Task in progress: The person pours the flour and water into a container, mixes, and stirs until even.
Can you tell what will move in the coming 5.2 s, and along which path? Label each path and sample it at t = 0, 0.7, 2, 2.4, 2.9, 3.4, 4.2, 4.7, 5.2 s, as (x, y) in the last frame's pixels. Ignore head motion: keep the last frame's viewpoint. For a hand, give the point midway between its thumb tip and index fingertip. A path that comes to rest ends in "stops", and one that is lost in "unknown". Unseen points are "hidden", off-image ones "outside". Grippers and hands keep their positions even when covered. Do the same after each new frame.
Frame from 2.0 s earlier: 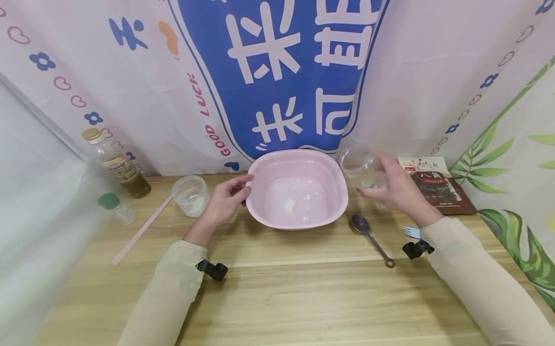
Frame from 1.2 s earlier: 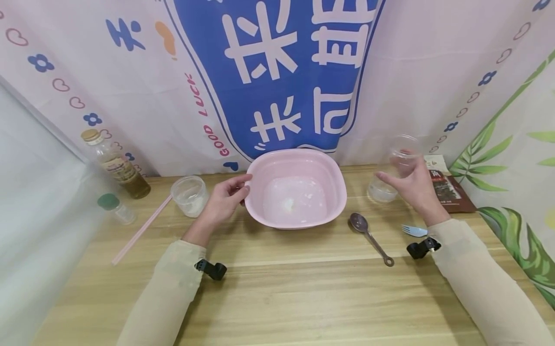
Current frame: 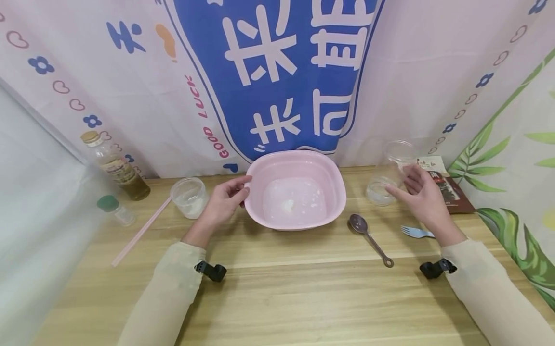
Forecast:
dark brown spoon: (369, 238) (369, 238) (367, 238) (372, 232) (372, 214) (348, 192) (307, 190) (307, 190) (317, 184)
right hand: (390, 174) (397, 200) (370, 254) (372, 247) (371, 231) (354, 205) (312, 189) (306, 187) (314, 180)

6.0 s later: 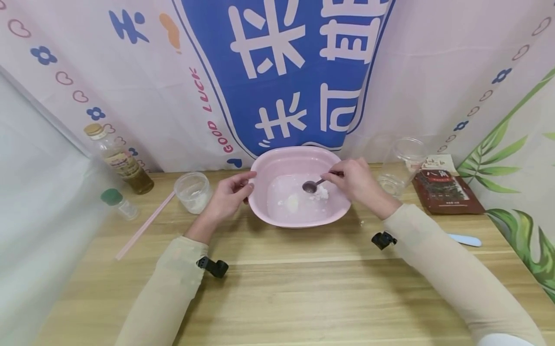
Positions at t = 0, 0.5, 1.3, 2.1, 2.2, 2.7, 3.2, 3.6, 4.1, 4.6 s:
dark brown spoon: (322, 181) (304, 191) (331, 186) (332, 186) (332, 183) (331, 179) (327, 185) (333, 181) (326, 183) (328, 173)
right hand: (315, 179) (301, 186) (332, 173) (331, 174) (331, 172) (332, 169) (326, 174) (332, 171) (326, 171) (325, 167)

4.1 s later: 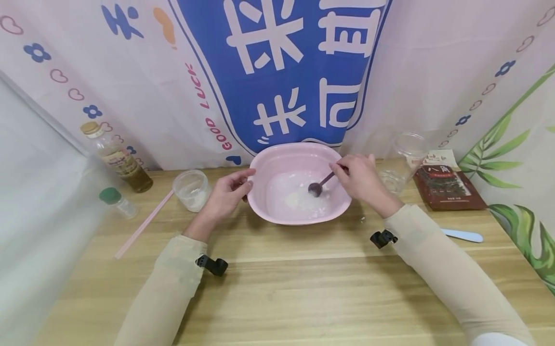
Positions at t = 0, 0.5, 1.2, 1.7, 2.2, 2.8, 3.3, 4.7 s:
dark brown spoon: (326, 180) (327, 170) (330, 174) (307, 184) (303, 193) (303, 187) (302, 187) (309, 198)
right hand: (326, 168) (325, 164) (329, 168) (307, 174) (298, 188) (297, 182) (295, 185) (304, 196)

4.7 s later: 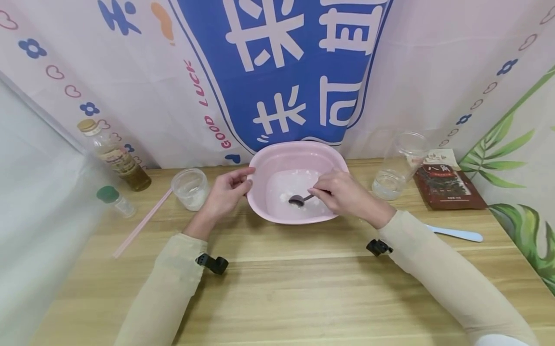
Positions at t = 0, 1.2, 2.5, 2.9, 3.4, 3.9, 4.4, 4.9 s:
dark brown spoon: (309, 197) (302, 182) (324, 181) (300, 200) (320, 176) (318, 192) (306, 184) (323, 181)
right hand: (304, 195) (298, 181) (317, 177) (300, 194) (315, 174) (313, 186) (302, 182) (319, 178)

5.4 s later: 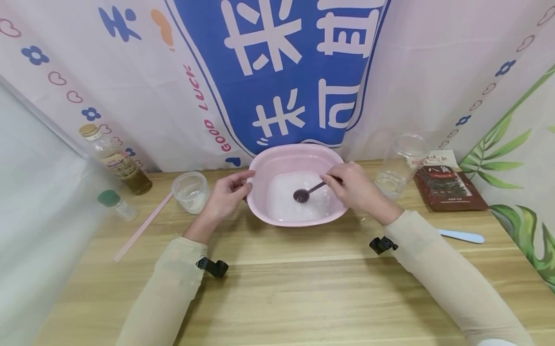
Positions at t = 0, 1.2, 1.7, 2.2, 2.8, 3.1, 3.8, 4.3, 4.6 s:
dark brown spoon: (317, 186) (304, 200) (310, 184) (301, 205) (314, 177) (308, 180) (310, 198) (316, 183) (316, 184)
right hand: (315, 181) (304, 197) (308, 186) (302, 197) (311, 181) (305, 182) (311, 191) (315, 181) (315, 184)

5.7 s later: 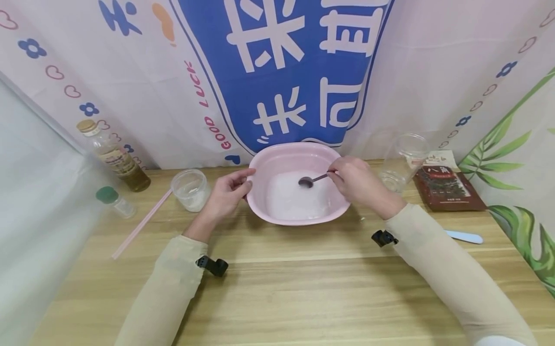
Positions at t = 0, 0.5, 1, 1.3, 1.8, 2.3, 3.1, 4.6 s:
dark brown spoon: (319, 178) (305, 199) (294, 184) (308, 174) (295, 181) (300, 203) (316, 176) (318, 198)
right hand: (321, 175) (308, 191) (298, 182) (309, 173) (293, 184) (304, 195) (318, 173) (316, 190)

